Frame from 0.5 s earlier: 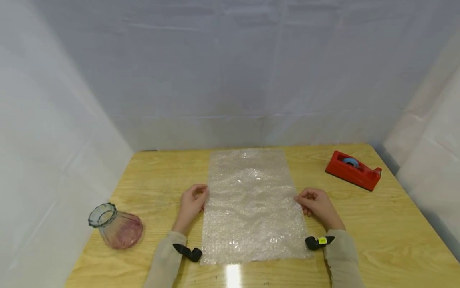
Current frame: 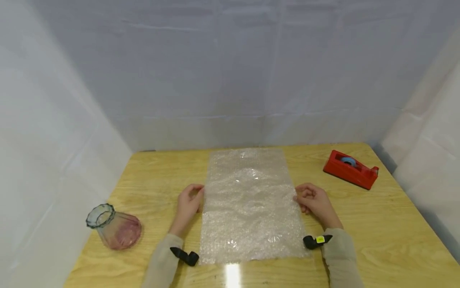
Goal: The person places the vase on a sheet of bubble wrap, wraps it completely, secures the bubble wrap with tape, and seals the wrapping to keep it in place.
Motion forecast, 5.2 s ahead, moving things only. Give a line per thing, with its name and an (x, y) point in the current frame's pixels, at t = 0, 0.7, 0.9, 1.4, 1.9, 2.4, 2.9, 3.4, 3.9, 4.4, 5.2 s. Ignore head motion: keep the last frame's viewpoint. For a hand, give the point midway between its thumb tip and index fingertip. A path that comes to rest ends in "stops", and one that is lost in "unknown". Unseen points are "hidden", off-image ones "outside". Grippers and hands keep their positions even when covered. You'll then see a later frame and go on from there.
pink and blue glass vase: (116, 227) (116, 227) (116, 227) (116, 227) (116, 227) (124, 218) (153, 201) (188, 212) (220, 225) (235, 220) (248, 217)
left hand: (200, 187) (130, 193) (103, 207) (96, 215) (112, 209) (120, 199) (143, 184) (176, 195) (206, 209) (216, 214) (226, 215)
right hand: (288, 192) (295, 183) (294, 184) (292, 185) (291, 186) (292, 186) (294, 179) (265, 187) (231, 226) (242, 217) (254, 213)

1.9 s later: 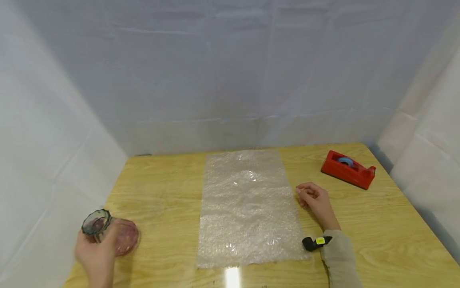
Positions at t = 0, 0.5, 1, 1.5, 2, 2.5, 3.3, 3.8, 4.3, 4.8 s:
pink and blue glass vase: (112, 233) (119, 224) (149, 206) (185, 217) (218, 229) (233, 223) (247, 220) (247, 225) stops
left hand: (107, 215) (116, 204) (138, 188) (172, 199) (203, 213) (213, 218) (224, 219) (224, 225) stops
right hand: (289, 188) (290, 187) (291, 180) (263, 189) (229, 229) (240, 221) (252, 216) (252, 221) stops

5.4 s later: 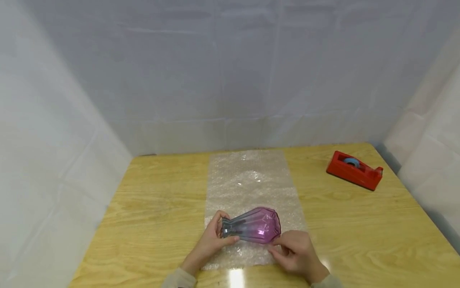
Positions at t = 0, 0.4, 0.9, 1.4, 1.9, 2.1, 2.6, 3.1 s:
left hand: (228, 227) (229, 227) (229, 227) (229, 227) (229, 228) (229, 228) (231, 222) (250, 232)
right hand: (263, 245) (261, 256) (265, 254) (262, 254) (263, 246) stops

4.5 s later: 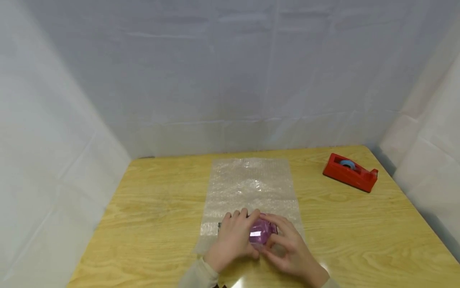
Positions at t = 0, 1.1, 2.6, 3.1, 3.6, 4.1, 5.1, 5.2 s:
clear bubble wrap sheet: (252, 208) (251, 206) (244, 213) (244, 211) stops
left hand: (253, 233) (253, 225) (253, 236) (253, 237) (252, 231) (247, 227) (240, 211) (239, 211)
right hand: (257, 247) (259, 233) (249, 223) (256, 224) (250, 241) (252, 226) (245, 219) (244, 220)

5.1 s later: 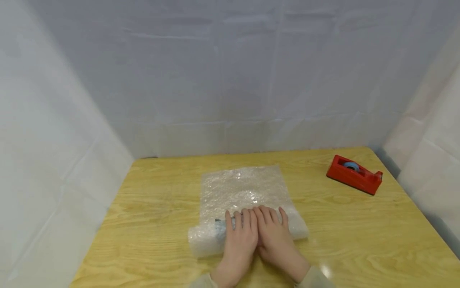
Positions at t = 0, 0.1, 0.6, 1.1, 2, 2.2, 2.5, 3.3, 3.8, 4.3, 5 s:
clear bubble wrap sheet: (247, 213) (246, 213) (250, 215) (250, 213) (250, 215) (251, 215) (251, 214) (252, 211) (253, 213) (253, 215) (254, 222)
left hand: (244, 214) (243, 215) (246, 226) (249, 228) (251, 227) (250, 227) (250, 231) (245, 218) (245, 225) (247, 227) (249, 233)
right hand: (249, 222) (248, 223) (249, 227) (249, 228) (249, 229) (248, 228) (248, 228) (252, 224) (259, 220) (254, 221) (253, 231)

